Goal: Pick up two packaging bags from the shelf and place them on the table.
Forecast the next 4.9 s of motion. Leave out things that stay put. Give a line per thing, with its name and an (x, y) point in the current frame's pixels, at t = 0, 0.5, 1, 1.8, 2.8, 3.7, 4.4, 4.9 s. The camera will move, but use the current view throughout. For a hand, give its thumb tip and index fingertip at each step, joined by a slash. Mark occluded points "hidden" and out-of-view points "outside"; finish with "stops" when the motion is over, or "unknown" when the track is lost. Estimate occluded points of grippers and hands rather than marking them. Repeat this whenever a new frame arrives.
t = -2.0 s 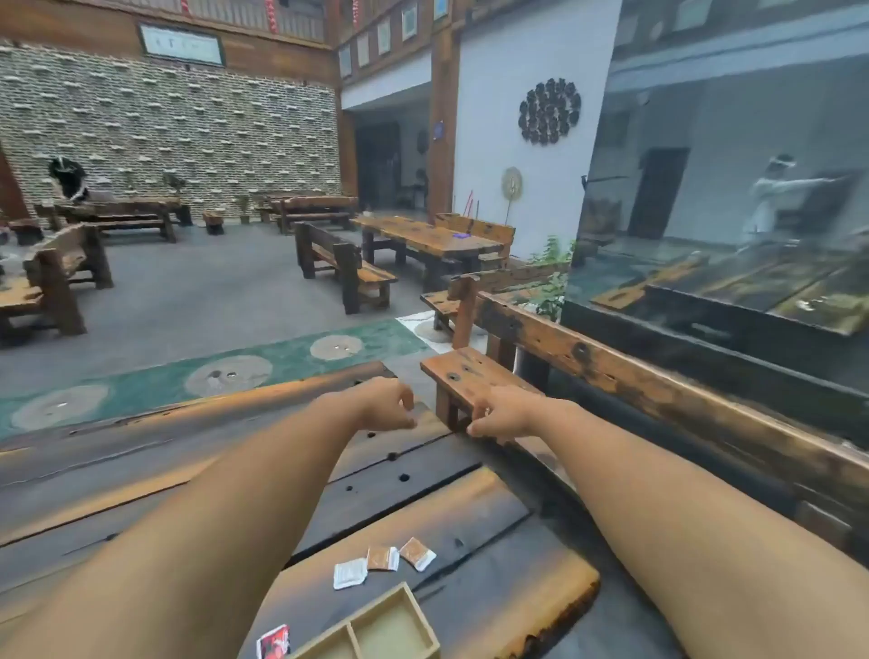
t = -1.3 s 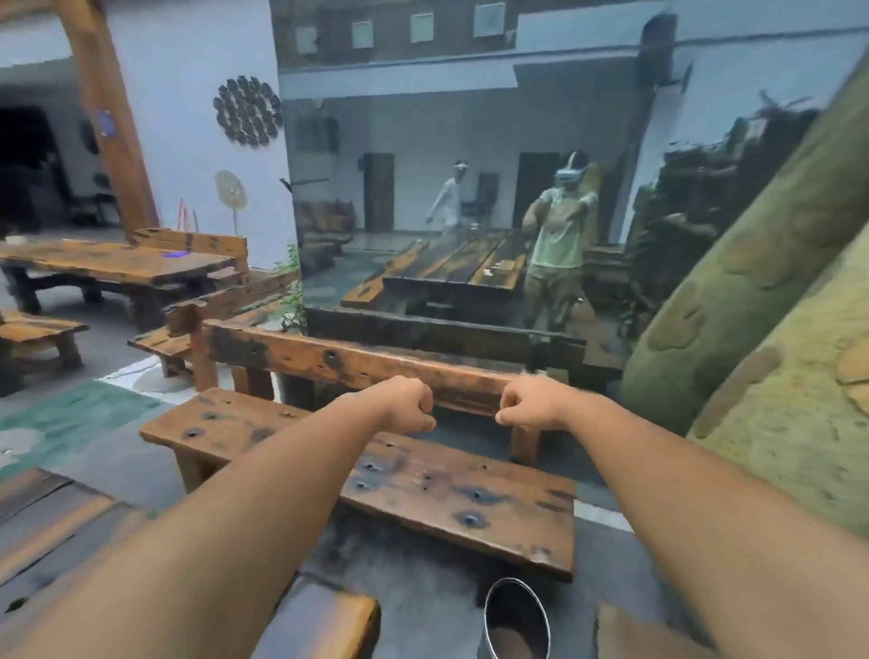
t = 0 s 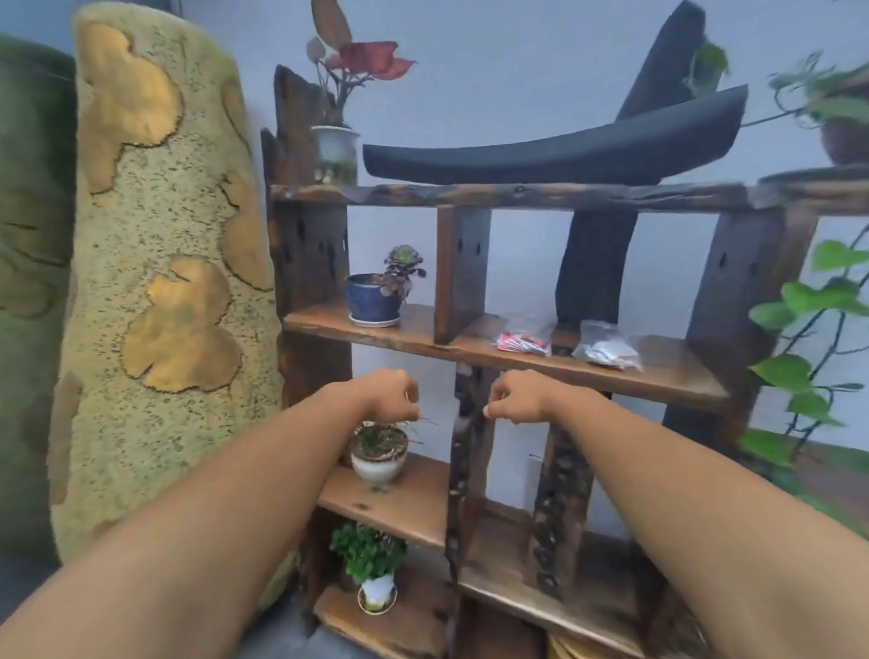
clear zip bag for red packets: (523, 336) (523, 336) (523, 336) (530, 347) (530, 312) (462, 337) (211, 384) outside
clear zip bag of white and brown packets: (607, 348) (607, 348) (607, 348) (625, 356) (625, 322) (591, 342) (356, 360) outside
bunch of red packets: (523, 344) (523, 344) (523, 344) (527, 358) (529, 329) (462, 359) (213, 413) outside
left hand: (419, 412)/(412, 402) (526, 355)/(522, 348) (543, 322)/(537, 316) (558, 313)/(544, 317) (564, 273)/(542, 275) (503, 290)/(471, 294) (262, 316)/(210, 324) outside
right hand: (485, 410)/(496, 415) (595, 351)/(594, 356) (596, 328)/(609, 325) (600, 318)/(610, 332) (609, 279)/(633, 292) (549, 286)/(571, 304) (306, 296)/(348, 313) outside

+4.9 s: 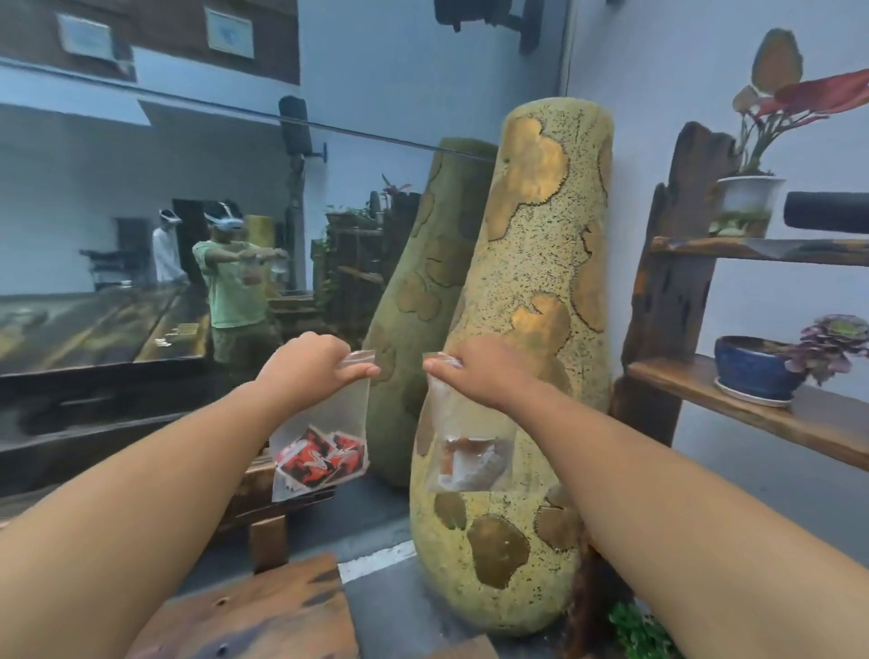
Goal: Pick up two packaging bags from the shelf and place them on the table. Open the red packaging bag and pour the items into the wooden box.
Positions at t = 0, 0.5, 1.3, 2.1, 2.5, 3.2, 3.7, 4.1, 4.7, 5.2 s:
clear zip bag for red packets: (322, 432) (102, 498) outside hidden hidden hidden hidden hidden hidden hidden
clear zip bag of white and brown packets: (470, 435) (275, 445) outside outside outside outside outside outside stops
bunch of red packets: (319, 458) (106, 534) outside hidden hidden hidden hidden hidden hidden hidden
left hand: (379, 365)/(330, 377) (173, 396)/(103, 421) outside unknown
right hand: (426, 359)/(469, 381) (211, 379)/(263, 396) outside unknown

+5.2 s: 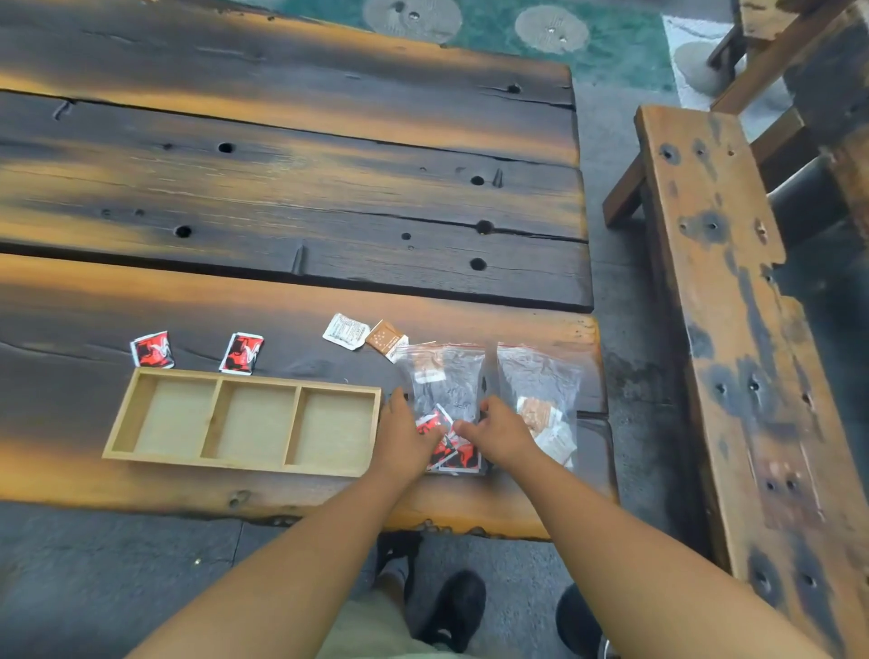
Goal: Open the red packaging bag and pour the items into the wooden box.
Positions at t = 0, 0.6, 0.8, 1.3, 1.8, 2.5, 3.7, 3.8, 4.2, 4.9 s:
clear zip bag for red packets: (445, 408) (450, 406) (452, 408) (377, 461) (283, 456) (128, 438) (124, 451) (124, 451) (107, 450) (86, 445)
bunch of red packets: (449, 444) (451, 442) (452, 449) (381, 510) (286, 505) (111, 478) hidden hidden (100, 475) (84, 467)
left hand: (444, 427)/(413, 395) (448, 409)/(424, 381) (449, 415)/(440, 384) (367, 468)/(360, 437) (274, 458)/(277, 416) (127, 434)/(148, 398) (127, 406)/(136, 416) (131, 406)/(141, 418) (120, 384)/(129, 410) (112, 404)/(105, 426)
right hand: (454, 422)/(476, 414) (471, 418)/(468, 421) (471, 419)/(468, 419) (420, 417)/(427, 393) (305, 373)/(304, 373) (167, 371)/(168, 380) (148, 417)/(141, 431) (140, 417)/(133, 437) (130, 417)/(122, 428) (110, 419)/(72, 435)

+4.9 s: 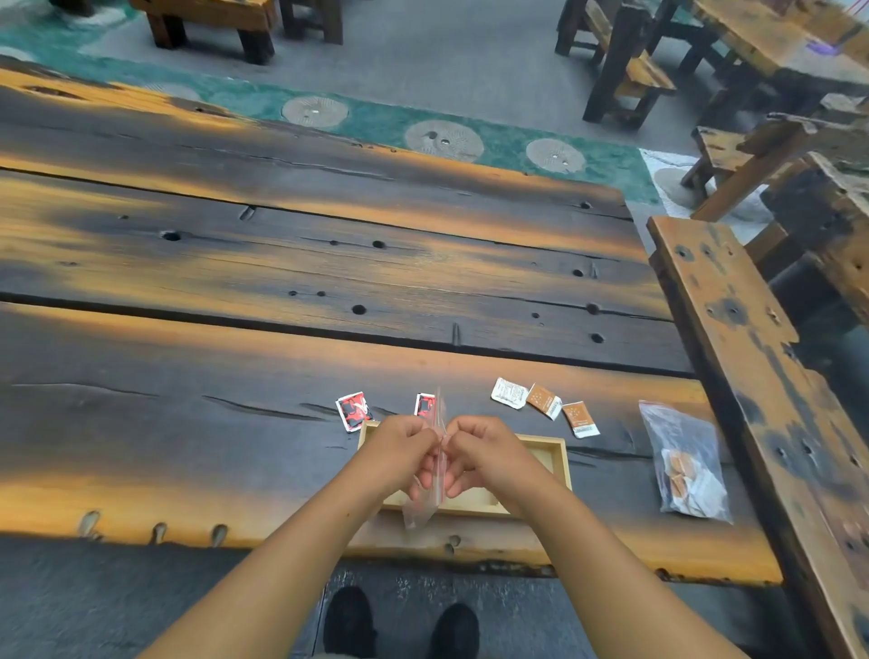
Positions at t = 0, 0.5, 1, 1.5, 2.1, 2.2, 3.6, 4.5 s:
clear zip bag for red packets: (430, 469) (439, 460) (427, 464) (437, 450) (431, 438) (432, 424) (433, 365) (430, 458)
bunch of red packets: (422, 489) (421, 489) (420, 488) (425, 463) (434, 458) (433, 452) (429, 406) (447, 504)
left hand: (432, 437)/(438, 454) (427, 426)/(430, 440) (411, 419)/(403, 443) (400, 413)/(394, 436) (397, 389)/(393, 410) (405, 398)/(389, 387) (436, 317)/(424, 306) (403, 394)/(437, 398)
right hand: (449, 448)/(441, 457) (453, 434)/(444, 445) (477, 429)/(467, 441) (511, 429)/(505, 450) (484, 413)/(473, 424) (472, 409)/(465, 418) (433, 410)/(470, 343) (450, 473)/(439, 478)

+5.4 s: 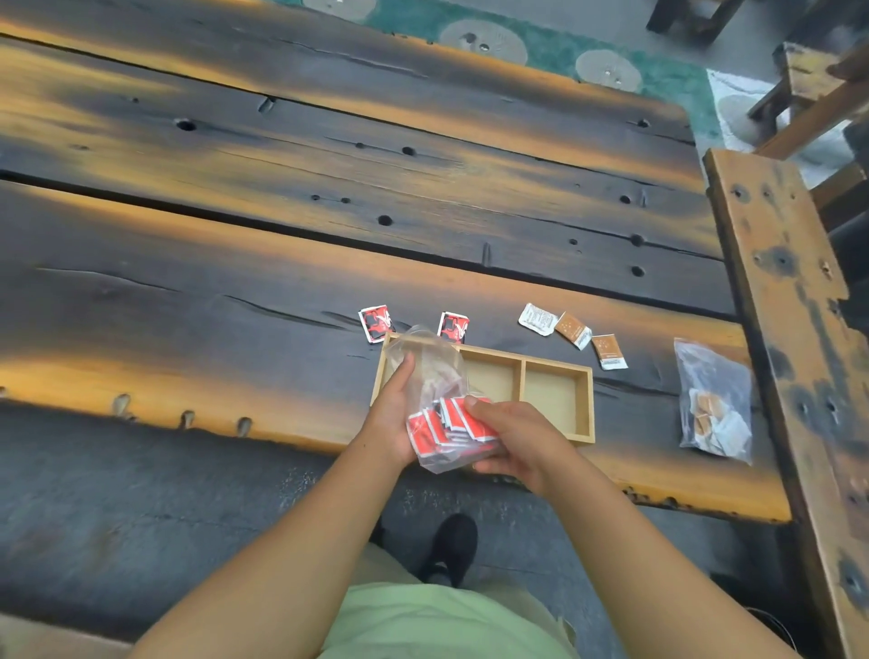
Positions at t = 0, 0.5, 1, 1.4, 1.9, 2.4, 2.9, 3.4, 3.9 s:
clear zip bag for red packets: (439, 401) (428, 400) (440, 395) (435, 382) (443, 375) (515, 363) (640, 397) (647, 399) (646, 401)
bunch of red packets: (448, 428) (438, 415) (439, 388) (419, 366) (421, 370) stops
left hand: (423, 352)/(455, 379) (414, 357)/(449, 382) (405, 357)/(440, 373) (398, 352)/(440, 373) (418, 313)/(457, 333) (501, 308)/(517, 311) (626, 344)/(631, 348) (622, 353)/(620, 347) (638, 418)/(639, 384)
right hand: (462, 399)/(460, 420) (459, 396)/(461, 414) (473, 385)/(467, 387) (470, 394)/(467, 380) (483, 400)/(489, 363) (543, 407)/(542, 409) (656, 451)/(657, 450) (666, 445)/(683, 452) (655, 443)/(674, 450)

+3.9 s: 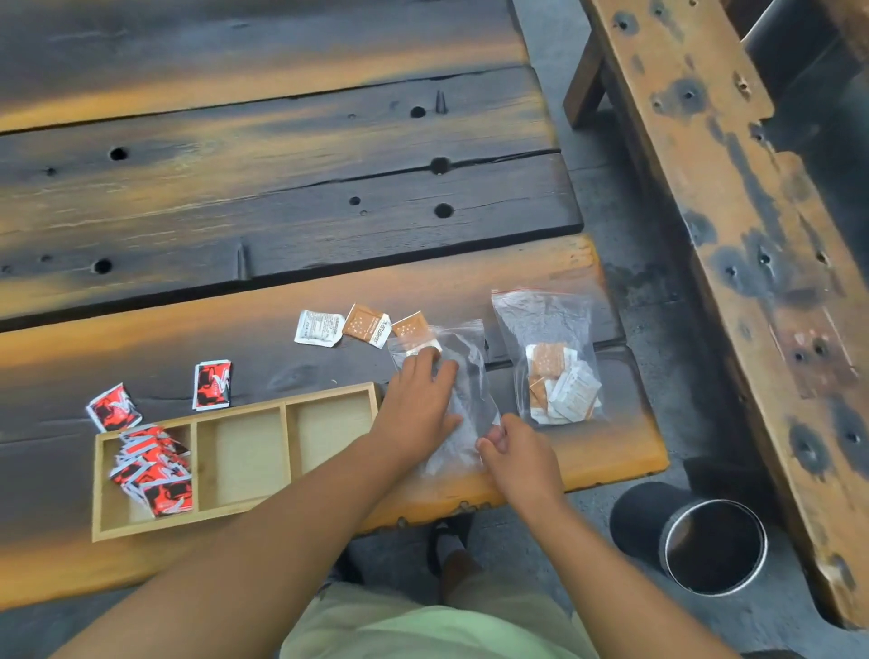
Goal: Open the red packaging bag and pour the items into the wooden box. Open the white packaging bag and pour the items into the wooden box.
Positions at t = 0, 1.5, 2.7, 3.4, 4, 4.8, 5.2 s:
clear zip bag for red packets: (459, 394) (447, 416) stops
clear zip bag of white and brown packets: (553, 359) (552, 358) (287, 399) (215, 447) (251, 483) (239, 496) (227, 489)
left hand: (459, 414)/(453, 371) (528, 366)/(514, 351) (267, 404)/(267, 377) (194, 448)/(198, 393) (234, 424)/(236, 443) (211, 446)/(237, 440) (197, 449)/(183, 461)
right hand: (484, 440)/(498, 448) (580, 361)/(596, 359) (321, 347)/(344, 305) (211, 399)/(214, 421) (238, 454)/(246, 474) (221, 455)/(209, 461) (252, 440)/(229, 478)

